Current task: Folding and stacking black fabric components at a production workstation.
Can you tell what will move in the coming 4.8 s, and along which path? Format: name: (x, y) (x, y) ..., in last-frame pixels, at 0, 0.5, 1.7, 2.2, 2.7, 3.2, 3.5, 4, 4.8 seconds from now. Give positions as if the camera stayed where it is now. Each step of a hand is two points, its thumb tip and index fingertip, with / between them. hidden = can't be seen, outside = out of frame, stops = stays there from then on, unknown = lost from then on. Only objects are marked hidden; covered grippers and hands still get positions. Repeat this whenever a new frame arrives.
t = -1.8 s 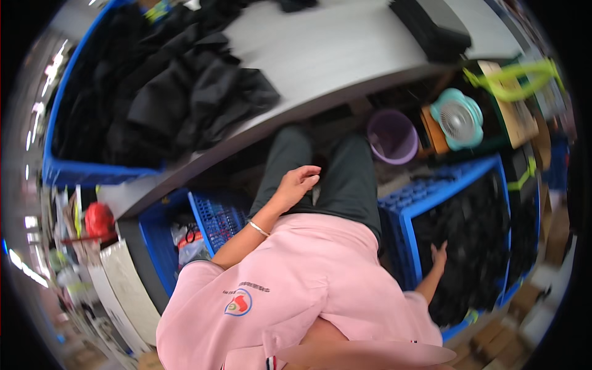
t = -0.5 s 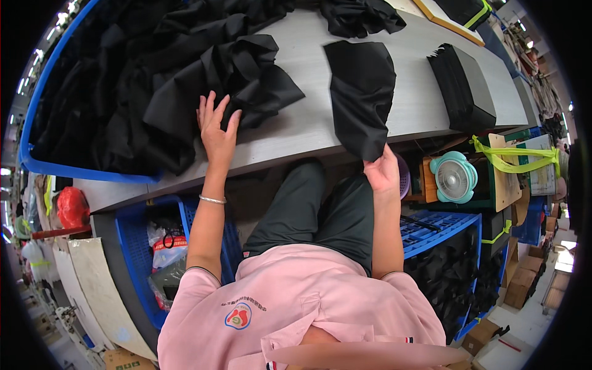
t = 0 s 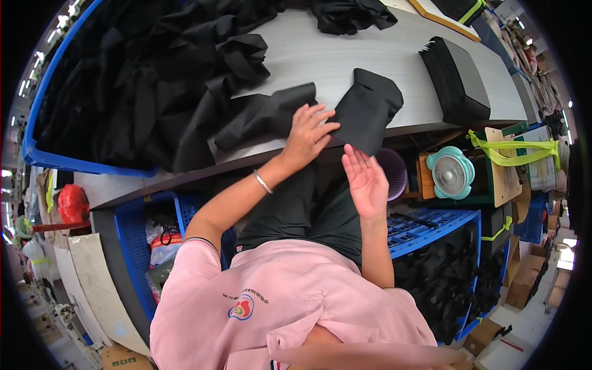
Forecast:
black fabric sleeve with strap: (366, 111) (377, 149) (374, 204) (339, 216) (333, 247) (292, 202) (296, 209) (316, 186) (321, 201)
left hand: (330, 139)/(337, 125) (378, 214)/(376, 212) (382, 188)/(379, 183) (317, 154)/(329, 162) (396, 203)/(403, 198) (326, 147)/(322, 138) (310, 158)/(315, 141) (319, 208)/(328, 189) unknown
right hand: (374, 156)/(360, 144) (382, 113)/(377, 106) (377, 191)/(409, 177) (375, 193)/(359, 194) (266, 220)/(270, 224) (345, 201)/(345, 194) (360, 222)/(351, 206) (355, 200)/(383, 176) (362, 204)/(369, 194)

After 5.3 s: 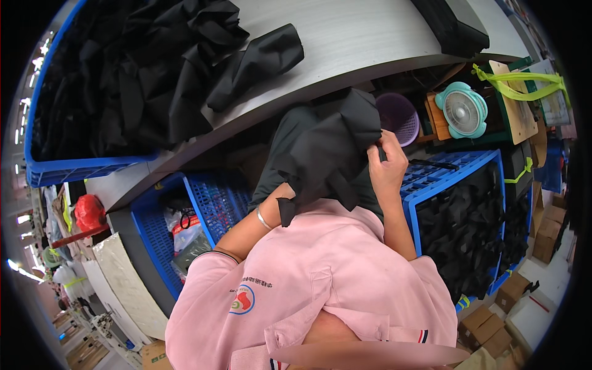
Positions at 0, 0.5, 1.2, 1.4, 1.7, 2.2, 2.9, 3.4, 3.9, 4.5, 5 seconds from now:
black fabric sleeve with strap: (328, 153) (353, 73) (346, 30) (355, 29) (362, 29) (338, 47) (321, 36) (322, 31) stops
black fabric sleeve with strap: (256, 66) (256, 66) (256, 66) (256, 66) (256, 66) (256, 66) (256, 66) (256, 66) (226, 51) (228, 58) (228, 58)
stack of dark gray panels: (452, 23) (452, 23) (452, 23) (452, 23) (452, 23) (452, 23) (452, 23) (450, 14) (432, 5) (450, 17) (427, 14)
right hand: (377, 145)/(377, 136) (416, 76)/(411, 64) (373, 69)/(376, 64) (366, 68)/(369, 64) (356, 70)/(364, 69) (394, 66)/(395, 57) (363, 73)/(375, 58) (448, 17)/(464, 5) (435, 24)/(432, 2) (456, 0)/(470, 4) outside

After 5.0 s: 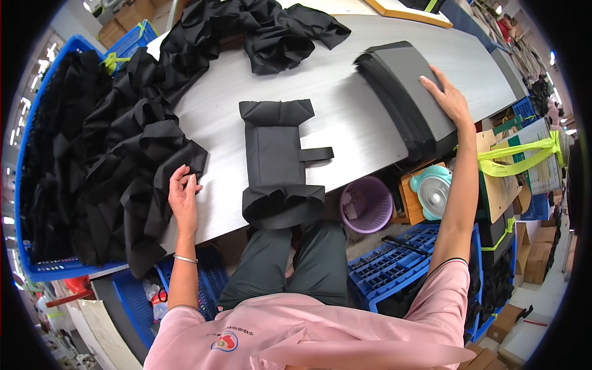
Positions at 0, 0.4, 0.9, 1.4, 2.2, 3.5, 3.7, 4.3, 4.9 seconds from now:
black fabric sleeve with strap: (276, 159) (276, 159) (276, 159) (276, 159) (276, 159) (276, 159) (271, 154) (283, 212) (292, 227)
stack of dark gray panels: (407, 96) (374, 120) (380, 120) (383, 116) (386, 127) stops
dark gray insert panel: hidden hidden hidden hidden (399, 105) (312, 259) (301, 239) (289, 264) (295, 274)
left hand: (192, 177)/(185, 166) (202, 177)/(192, 166) (356, 94)/(338, 98) (386, 94)/(327, 91) (310, 210)/(330, 199) (277, 243)/(271, 226) (261, 208)/(265, 193) (258, 269)/(243, 256) (262, 278)/(262, 270)
right hand: (423, 80)/(432, 68) (390, 106)/(409, 86) (440, 100)/(414, 113) (421, 97)/(400, 102) (402, 129)/(401, 122) (322, 286)/(330, 267) (315, 274)/(320, 255) (294, 233)/(293, 219) (306, 247)/(302, 226)

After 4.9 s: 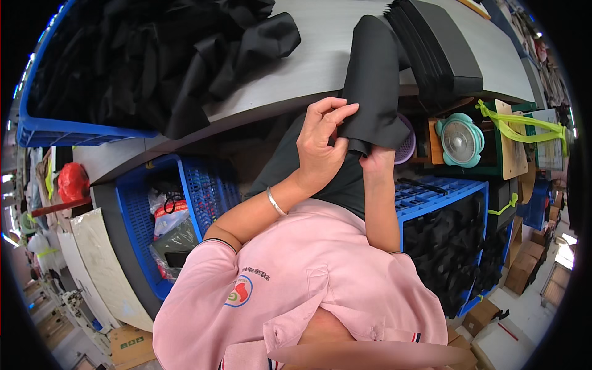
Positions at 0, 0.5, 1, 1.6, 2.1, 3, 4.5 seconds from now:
black fabric sleeve with strap: (375, 85) (378, 90) (373, 82) (349, 77) (349, 78) (323, 113) (362, 172)
left hand: (337, 133)/(354, 106) (341, 141)/(360, 117) (326, 142)/(341, 113) (300, 126)/(306, 103) (327, 126)/(331, 132) (305, 113)/(311, 110) (359, 157)/(361, 151)
right hand: (379, 112)/(371, 100) (383, 116)/(374, 102) (367, 112)/(371, 98) (336, 117)/(335, 105) (324, 118)/(323, 104) (336, 162)/(332, 159) (388, 177)/(395, 165)

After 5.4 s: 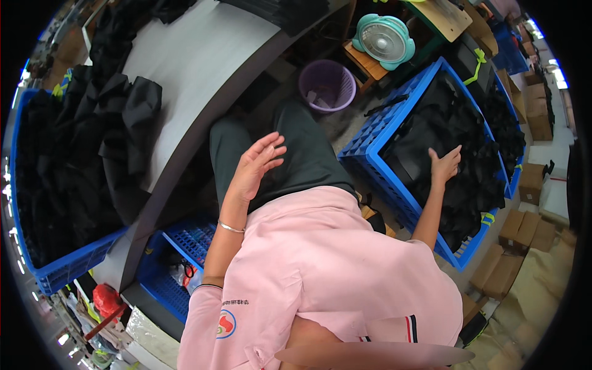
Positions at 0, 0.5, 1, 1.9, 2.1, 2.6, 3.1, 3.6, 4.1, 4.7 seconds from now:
black fabric sleeve with strap: (141, 113) (141, 113) (145, 106) (169, 85) (172, 75) (175, 62) (217, 89) (265, 119) (275, 142) (242, 108)
left hand: (274, 147)/(278, 134) (265, 140)/(266, 131) (150, 126)/(144, 115) (170, 105)/(166, 88) (176, 88)/(171, 78) (197, 80)/(190, 58) (271, 138)/(271, 112) (264, 138)/(221, 109) (268, 151)/(228, 110) (208, 120)/(215, 111)
right hand: (432, 151)/(455, 143) (409, 157)/(408, 136) (329, 111)/(323, 96) (233, 112)/(228, 104) (219, 125)/(211, 120) (206, 81)/(202, 69) (258, 85)/(245, 79) (266, 120)/(260, 100) (250, 145)/(231, 135) (228, 103)/(224, 91)

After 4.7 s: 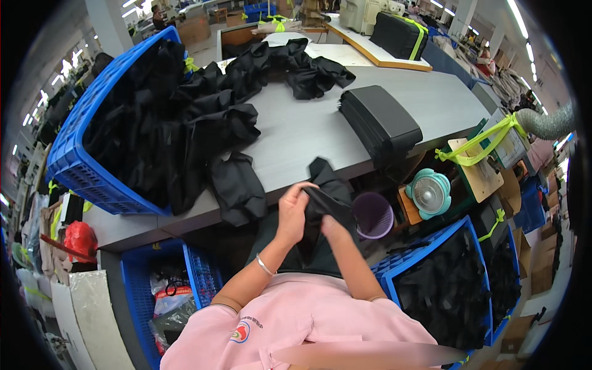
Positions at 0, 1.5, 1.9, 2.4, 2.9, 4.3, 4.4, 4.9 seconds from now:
black fabric sleeve with strap: (328, 199) (375, 209) (356, 237) (325, 238) (295, 225) (297, 194) (304, 184) (306, 164)
left hand: (307, 193)/(315, 190) (383, 203)/(381, 201) (351, 202)/(357, 210) (326, 245)/(335, 241) (294, 237)/(304, 231) (279, 203)/(288, 197) (277, 196)/(288, 193) (295, 196)/(292, 187)
right hand: (317, 189)/(316, 179) (379, 206)/(389, 190) (380, 218)/(371, 218) (293, 235)/(290, 235) (327, 195)/(333, 189) (344, 178)/(343, 176) (346, 164)/(348, 163) (344, 166)/(346, 159)

